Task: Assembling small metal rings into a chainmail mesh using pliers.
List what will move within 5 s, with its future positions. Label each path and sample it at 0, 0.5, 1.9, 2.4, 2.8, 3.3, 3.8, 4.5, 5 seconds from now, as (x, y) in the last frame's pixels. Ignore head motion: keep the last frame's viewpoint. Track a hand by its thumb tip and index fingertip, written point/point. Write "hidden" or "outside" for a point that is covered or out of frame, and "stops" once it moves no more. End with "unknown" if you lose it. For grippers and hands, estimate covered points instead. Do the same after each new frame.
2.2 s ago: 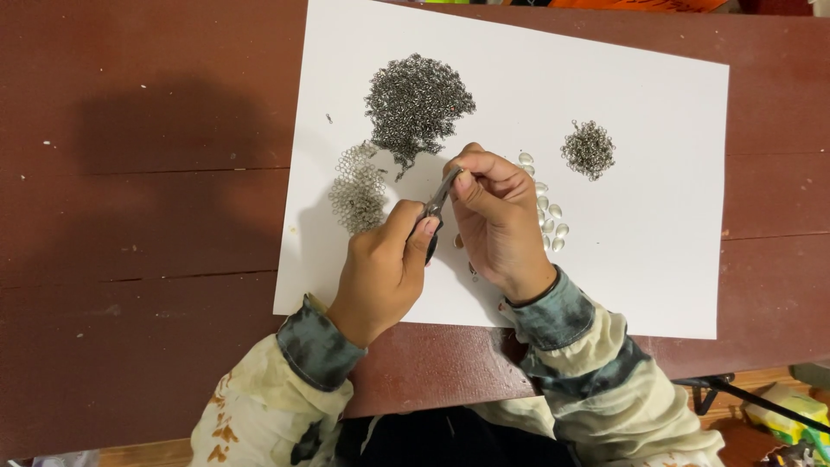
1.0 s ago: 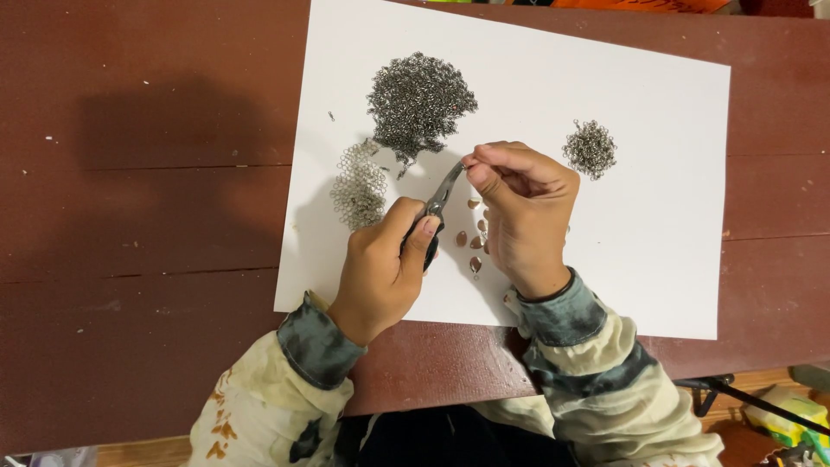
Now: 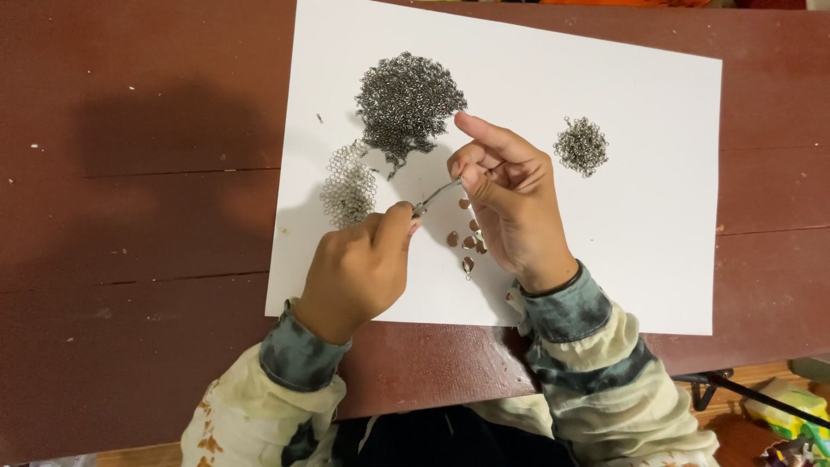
black-handled needle-nose pliers: (418, 210) (419, 217) (421, 223) (422, 209) (533, 172) (559, 130) (310, 139) (303, 154) (303, 155)
small metal ring link: (460, 179) (460, 178) (463, 186) (465, 175) (551, 163) hidden hidden hidden hidden
left hand: (402, 218)/(409, 213) (411, 227)/(417, 236) (415, 236)/(401, 251) (416, 227)/(417, 226) (535, 182)/(545, 176) (572, 145)/(574, 136) (315, 139)/(330, 148) (307, 158)/(329, 173) (301, 158)/(326, 170)
right hand: (456, 172)/(463, 117) (458, 172)/(467, 98) (457, 181)/(466, 88) (465, 176)/(483, 82) (550, 160)/(618, 68) (597, 135)/(639, 68) (417, 186)/(405, 165) (383, 170)/(378, 162) (395, 158)/(389, 160)

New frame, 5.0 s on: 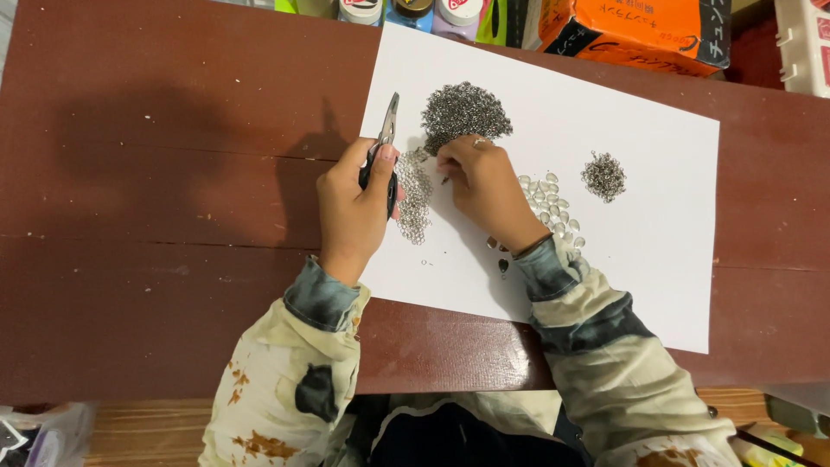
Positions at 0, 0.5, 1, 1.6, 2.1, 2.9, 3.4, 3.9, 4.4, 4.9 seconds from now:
black-handled needle-nose pliers: (384, 145) (388, 142) (391, 141) (393, 147) (457, 197) (469, 203) stops
small metal ring link: hidden hidden hidden hidden (489, 165) (499, 174) stops
left hand: (385, 147)/(398, 162) (389, 145)/(401, 164) (389, 147)/(401, 166) (391, 150)/(403, 169) (454, 208)/(461, 206) (464, 211)/(474, 214) (464, 209)/(475, 222) (461, 210)/(468, 222) (463, 212)/(464, 224) (467, 213)/(470, 221)
right hand: (443, 168)/(439, 168) (441, 175)/(437, 181) (437, 185)/(437, 190) (435, 186)/(441, 191) (485, 164)/(487, 172) (498, 169)/(498, 175) (500, 173)/(502, 175) (492, 174)/(491, 172) (495, 180)/(497, 176) (496, 180)/(498, 174)

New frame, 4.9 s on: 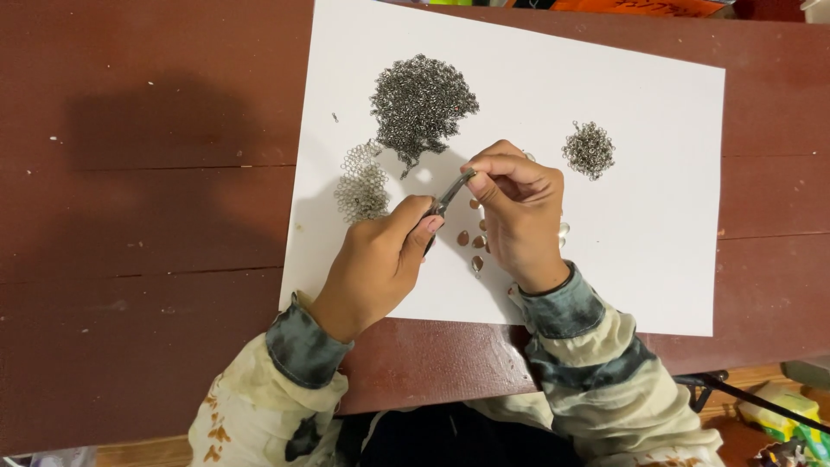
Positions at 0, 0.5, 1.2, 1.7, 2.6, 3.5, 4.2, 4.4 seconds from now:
left hand: (430, 219)/(437, 225) (426, 218)/(435, 227) (427, 218)/(442, 229) (432, 229)/(444, 253) (422, 220)/(428, 215) (429, 224)/(432, 219) (422, 226)/(427, 237) (424, 223)/(426, 238)
right hand: (464, 174)/(466, 166) (471, 164)/(474, 155) (475, 172)/(487, 159) (477, 175)/(484, 142) (474, 177)/(488, 109) (472, 175)/(491, 103) stops

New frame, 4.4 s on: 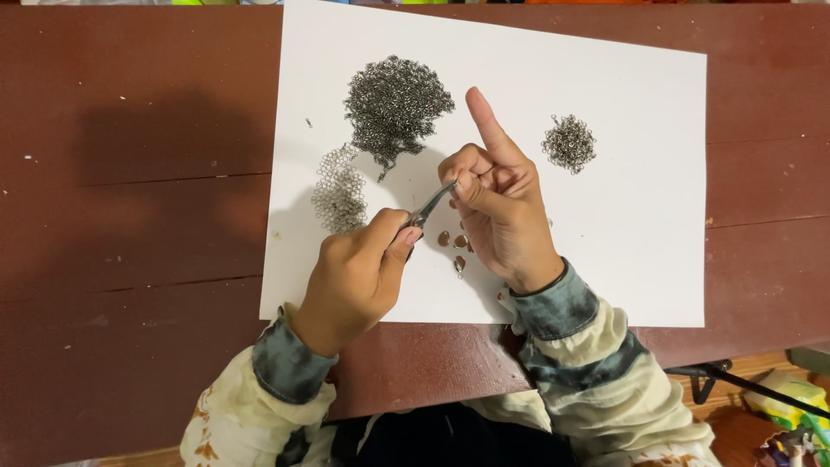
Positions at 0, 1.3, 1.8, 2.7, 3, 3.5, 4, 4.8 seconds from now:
black-handled needle-nose pliers: (415, 221) (348, 188) (287, 137) (297, 140) (294, 141) (399, 180) (460, 183) (457, 185)
small metal ring link: hidden hidden hidden hidden hidden (445, 144) (495, 137) (492, 145)
left hand: (407, 226)/(411, 241) (341, 190)/(362, 202) (283, 138)/(311, 153) (294, 148)/(318, 163) (291, 149)/(315, 164) (399, 191)/(409, 191) (459, 198)/(461, 186) (464, 201)/(457, 180)
right hand: (452, 174)/(474, 98) (445, 159)/(438, 160) (367, 163)/(372, 159) (374, 174)/(368, 174) (373, 171)/(370, 171) (441, 147)/(445, 149) (488, 134)/(494, 138) (490, 141)/(496, 140)

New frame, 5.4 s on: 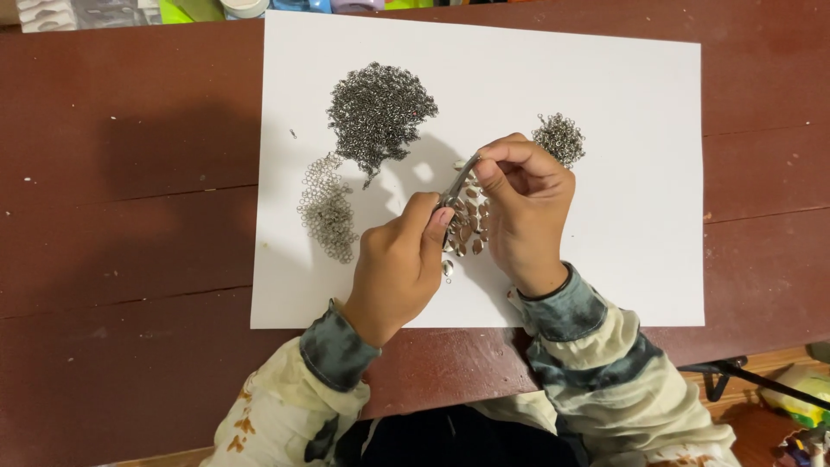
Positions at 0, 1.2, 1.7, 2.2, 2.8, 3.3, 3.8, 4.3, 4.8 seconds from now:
black-handled needle-nose pliers: (447, 201) (449, 211) (446, 220) (437, 215) (439, 220) (441, 225) (437, 220) (457, 185) (519, 139)
small metal ring link: (477, 157) (485, 162) (489, 170) (482, 181) (483, 182) (484, 184) (480, 181) (486, 166) hidden
left hand: (444, 217)/(446, 206) (437, 221)/(449, 235) (442, 230)/(451, 256) (431, 233)/(432, 217) (434, 238)/(434, 225) (433, 239)/(429, 242) (430, 236)/(426, 242) (456, 201)/(471, 183) (533, 156)/(531, 136)
right hand: (476, 157)/(483, 153) (484, 165)/(498, 141) (484, 170)/(493, 117) (476, 178)/(492, 95) (476, 183)/(494, 90) (478, 181)/(497, 85) (475, 183)/(497, 84) (485, 165)/(519, 71) (561, 134)/(573, 78)

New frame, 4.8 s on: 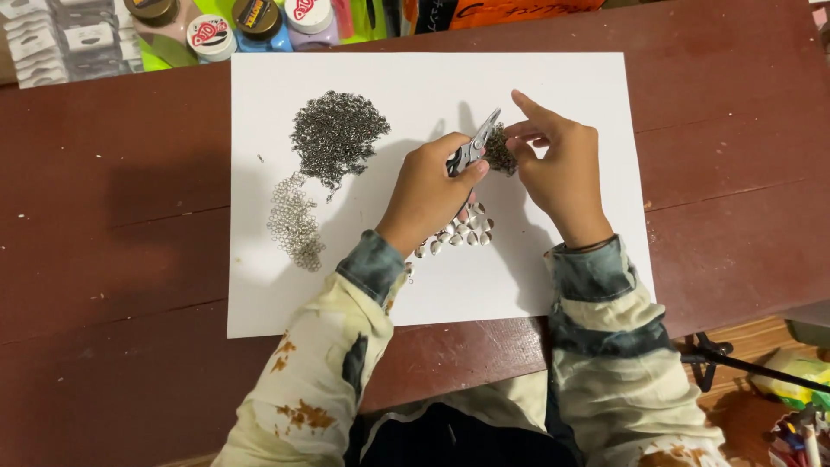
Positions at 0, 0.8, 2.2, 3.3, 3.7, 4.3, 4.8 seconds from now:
black-handled needle-nose pliers: (468, 153) (247, 195) (257, 190) (263, 191) (258, 190) (258, 192) (311, 208)
left hand: (481, 169)/(480, 151) (264, 198)/(263, 191) (270, 194)/(269, 189) (276, 196)/(274, 191) (270, 193)/(271, 192) (271, 196)/(273, 194) (305, 218)/(324, 207)
right hand: (511, 147)/(514, 95) (340, 212)/(329, 202) (336, 204)/(329, 199) (320, 230)/(309, 219) (330, 222)/(319, 219) (326, 224)/(313, 220) (346, 188)/(350, 184)

